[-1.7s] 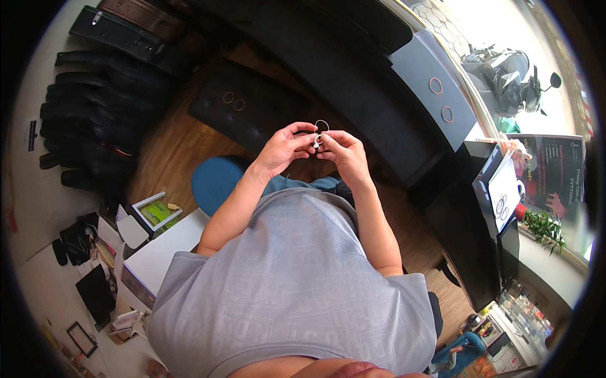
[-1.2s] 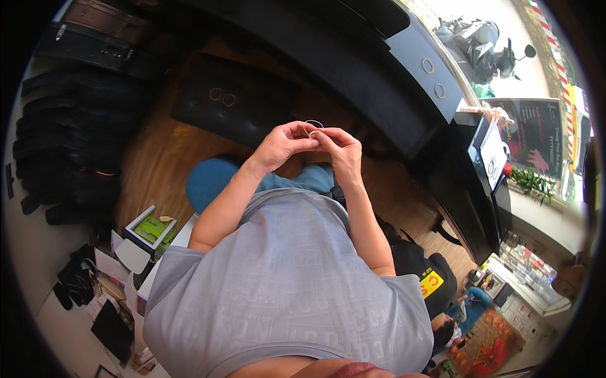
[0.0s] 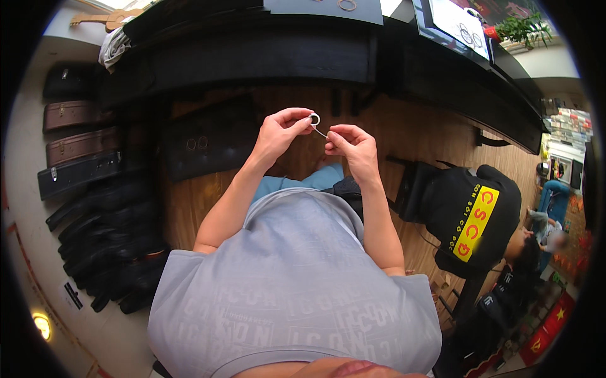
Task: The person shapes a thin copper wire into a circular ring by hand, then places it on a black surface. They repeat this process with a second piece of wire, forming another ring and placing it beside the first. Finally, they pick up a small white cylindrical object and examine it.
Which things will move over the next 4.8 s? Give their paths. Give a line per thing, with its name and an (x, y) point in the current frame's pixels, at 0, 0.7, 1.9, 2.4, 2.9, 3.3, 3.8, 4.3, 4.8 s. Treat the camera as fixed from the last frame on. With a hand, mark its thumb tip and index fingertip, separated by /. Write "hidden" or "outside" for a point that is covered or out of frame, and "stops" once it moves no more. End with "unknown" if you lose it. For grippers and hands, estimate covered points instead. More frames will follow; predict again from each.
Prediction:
small white coiled string: (314, 120) (312, 130) (240, 152) (301, 136) (327, 119) (308, 127) (239, 156) (205, 157) (204, 149)
left hand: (309, 119)/(313, 112) (306, 127)/(308, 121) (238, 147)/(245, 143) (298, 128)/(301, 127) (321, 118)/(324, 113) (301, 125)/(306, 120) (235, 153)/(242, 146) (197, 153)/(197, 148) (191, 149)/(192, 144)
right hand: (332, 134)/(331, 127) (326, 146)/(327, 143) (248, 152)/(246, 138) (306, 131)/(304, 124) (340, 104)/(333, 102) (314, 127)/(309, 122) (248, 153)/(243, 148) (211, 156)/(214, 149) (210, 142)/(211, 142)

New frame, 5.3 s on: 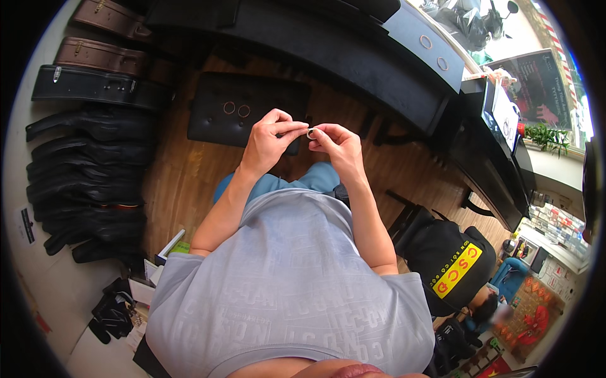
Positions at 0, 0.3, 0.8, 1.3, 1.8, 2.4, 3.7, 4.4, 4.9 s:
small white coiled string: (312, 134) (312, 134) (303, 135) (316, 119) (408, 39) (399, 25) (399, 25) (399, 25) hidden
left hand: (299, 131)/(302, 123) (310, 133)/(312, 127) (296, 131)/(301, 121) (316, 124)/(317, 109) (328, 95)/(322, 88) (266, 25)/(257, 29) (243, 11)/(219, 10) (367, 72)/(360, 74) (349, 91)/(336, 85)
right hand: (316, 130)/(312, 129) (316, 129)/(313, 127) (310, 130)/(304, 129) (324, 119)/(321, 113) (412, 40)/(413, 40) (399, 38)/(399, 46) (416, 71)/(417, 72) (407, 107)/(391, 119) (389, 71)/(376, 95)

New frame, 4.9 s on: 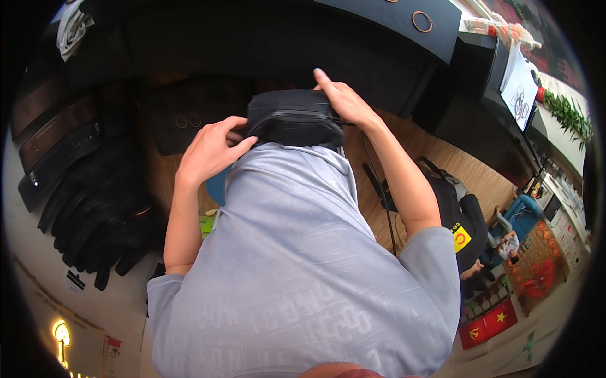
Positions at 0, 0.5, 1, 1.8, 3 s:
left hand: (254, 142)/(244, 125) (283, 130)/(272, 123) (266, 137)/(257, 138) (250, 143)/(248, 138) (275, 173)/(281, 145)
right hand: (318, 71)/(312, 97) (295, 103)/(292, 121) (292, 121)/(301, 120) (297, 149)/(303, 146) (281, 161)/(292, 155)

